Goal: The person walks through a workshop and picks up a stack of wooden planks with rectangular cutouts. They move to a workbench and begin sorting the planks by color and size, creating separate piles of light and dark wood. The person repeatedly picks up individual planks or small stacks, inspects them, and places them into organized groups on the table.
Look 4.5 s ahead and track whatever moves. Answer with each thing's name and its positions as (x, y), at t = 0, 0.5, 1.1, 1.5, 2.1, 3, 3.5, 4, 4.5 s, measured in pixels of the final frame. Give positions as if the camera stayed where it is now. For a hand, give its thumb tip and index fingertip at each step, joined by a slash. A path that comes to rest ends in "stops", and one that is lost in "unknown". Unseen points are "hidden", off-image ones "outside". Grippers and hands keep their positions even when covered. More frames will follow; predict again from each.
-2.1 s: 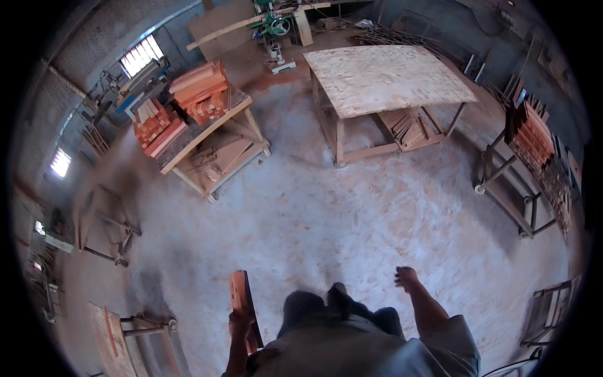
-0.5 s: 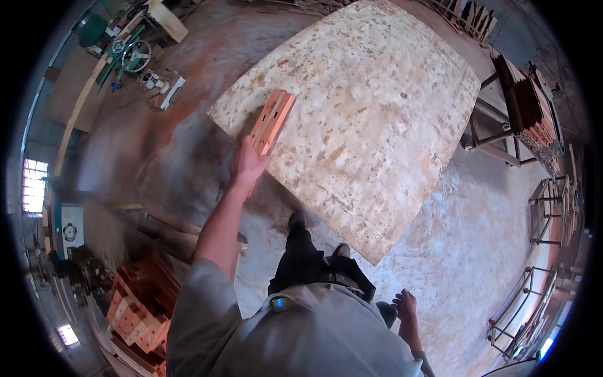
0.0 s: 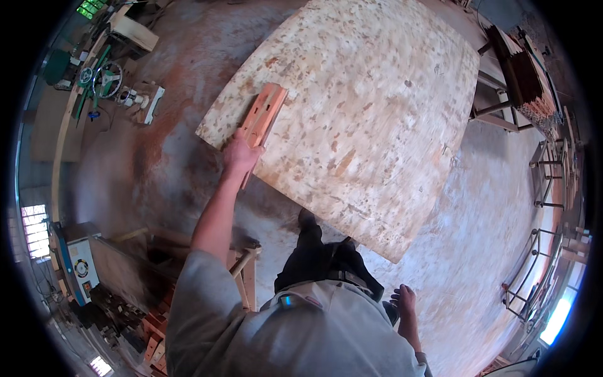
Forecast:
bundle of orange and purple planks: (257, 129) (248, 130) (249, 124) (298, 126) hidden hidden hidden hidden hidden
left hand: (257, 148)/(239, 132) (244, 136)/(223, 125) (250, 131)/(228, 117) (312, 161)/(298, 121) (420, 254)/(425, 244) (496, 227)/(494, 221) (502, 227)/(499, 225) (533, 222)/(532, 218) (537, 222)/(536, 219)
right hand: (403, 285)/(399, 284) (400, 283)/(396, 283) (391, 296)/(387, 296) (399, 280)/(394, 279) (422, 313)/(417, 311) (453, 310)/(449, 309) (496, 294)/(493, 293) (504, 286)/(501, 285) (521, 276)/(520, 275)

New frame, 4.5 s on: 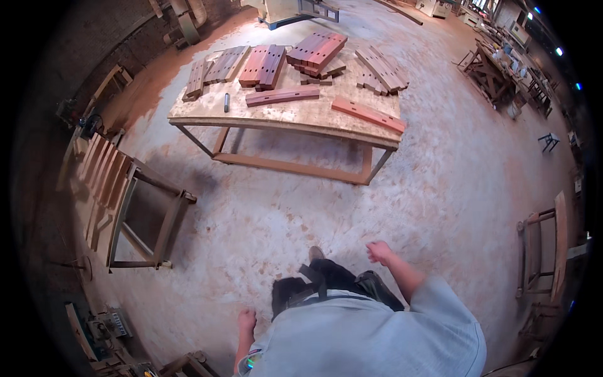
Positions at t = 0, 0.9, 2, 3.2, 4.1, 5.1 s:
light plank bundle marked 2: (196, 76) (196, 76) (195, 66) (238, 64) (293, 148) (340, 262)
light plank bundle with grey middle strip: hidden (209, 70) (209, 70) (204, 75) (241, 98) (343, 173)
left hand: (254, 309)/(253, 313) (197, 142)/(192, 143) (202, 83)/(190, 81) (204, 89)/(195, 82) (219, 105)/(231, 96) (324, 172)/(344, 170)
right hand: (366, 244)/(367, 249) (316, 189)/(316, 195) (266, 124)/(271, 129) (249, 58)/(248, 68) (309, 156)/(306, 150) (345, 305)/(364, 272)

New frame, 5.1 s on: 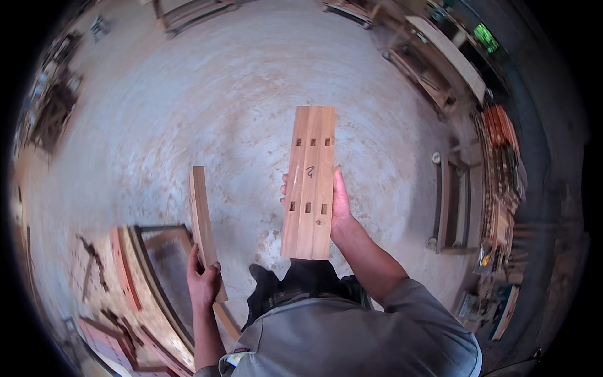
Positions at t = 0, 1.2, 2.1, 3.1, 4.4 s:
light plank bundle marked 2: (310, 181) (391, 168) (401, 50) (403, 18) (399, 20)
light plank bundle with grey middle strip: (204, 231) (292, 57) (298, 48) (393, 6) (397, 10)
left hand: (220, 254)/(203, 233) (289, 75)/(277, 62) (300, 54)/(292, 55) (386, 9)/(387, 4) (394, 15)/(396, 14)
right hand: (347, 148)/(303, 149) (392, 161)/(384, 164) (409, 45)/(400, 48) (412, 17)/(402, 13) (402, 21)/(398, 24)

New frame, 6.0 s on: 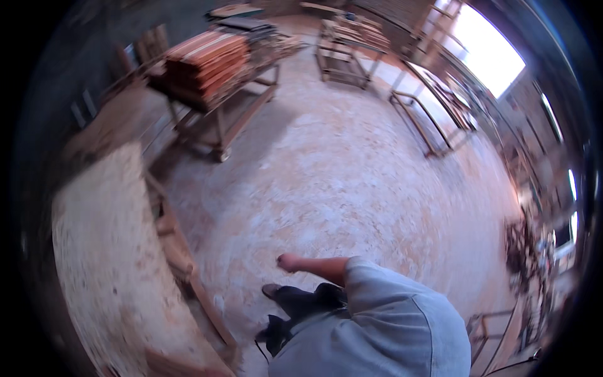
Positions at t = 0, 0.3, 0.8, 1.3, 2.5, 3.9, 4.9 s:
left hand: (203, 357)/(190, 365) (209, 311)/(191, 312) (254, 277)/(238, 268) (322, 254)/(311, 249) (427, 166)/(420, 163) (418, 116)/(412, 115) (449, 90)/(446, 89)
right hand: (279, 266)/(281, 266) (361, 257)/(360, 261) (370, 283)/(367, 286) (404, 264)/(399, 266) (444, 249)/(442, 249) (461, 146)/(459, 147) (458, 108)/(456, 110)

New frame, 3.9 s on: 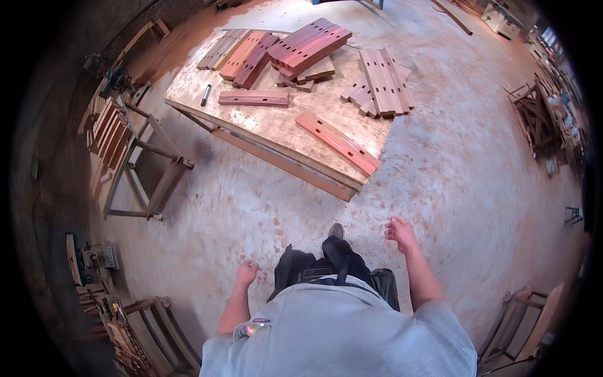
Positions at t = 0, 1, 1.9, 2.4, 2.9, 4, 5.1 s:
stack of dark red slotted planks: (310, 45) (310, 45) (309, 40) (308, 38) (304, 43) (299, 52) (320, 109)
left hand: (257, 266)/(250, 262) (267, 55)/(265, 52) (280, 48)/(285, 51) (284, 46)/(290, 48) (279, 57)/(285, 57) (280, 61)/(284, 70) (275, 128)/(293, 121)
right hand: (393, 219)/(389, 220) (323, 96)/(323, 102) (309, 63)/(312, 72) (306, 59)/(309, 68) (307, 67)/(311, 72) (307, 67)/(312, 80) (300, 156)/(317, 150)

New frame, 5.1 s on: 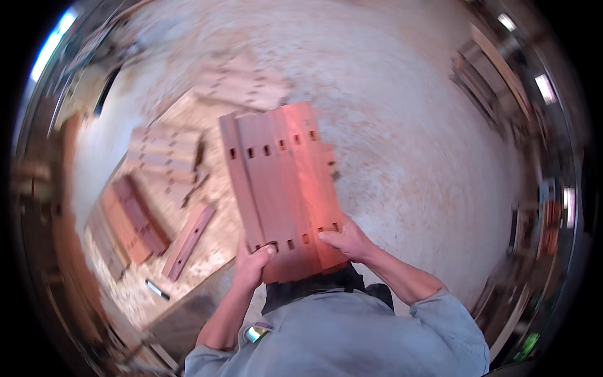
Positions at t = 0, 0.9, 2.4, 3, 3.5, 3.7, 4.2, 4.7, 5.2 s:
stack of dark red slotted planks: (283, 191) (423, 220) (521, 290) (519, 290) (517, 289) (517, 290) (517, 291) (517, 291) hidden
left hand: (272, 249)/(259, 223) (387, 224)/(390, 205) (523, 281)/(520, 279) (522, 281)/(518, 280) (522, 281)/(518, 278) (522, 283)/(519, 279) (519, 269)/(518, 265) (445, 293)/(443, 296) (439, 306)/(437, 308)
right hand: (320, 234)/(313, 212) (402, 254)/(403, 247) (522, 297)/(513, 298) (519, 295)/(515, 294) (516, 297)/(510, 298) (516, 296)/(512, 296) (513, 303)/(509, 303) (501, 282)/(499, 284) (496, 232)/(496, 235)

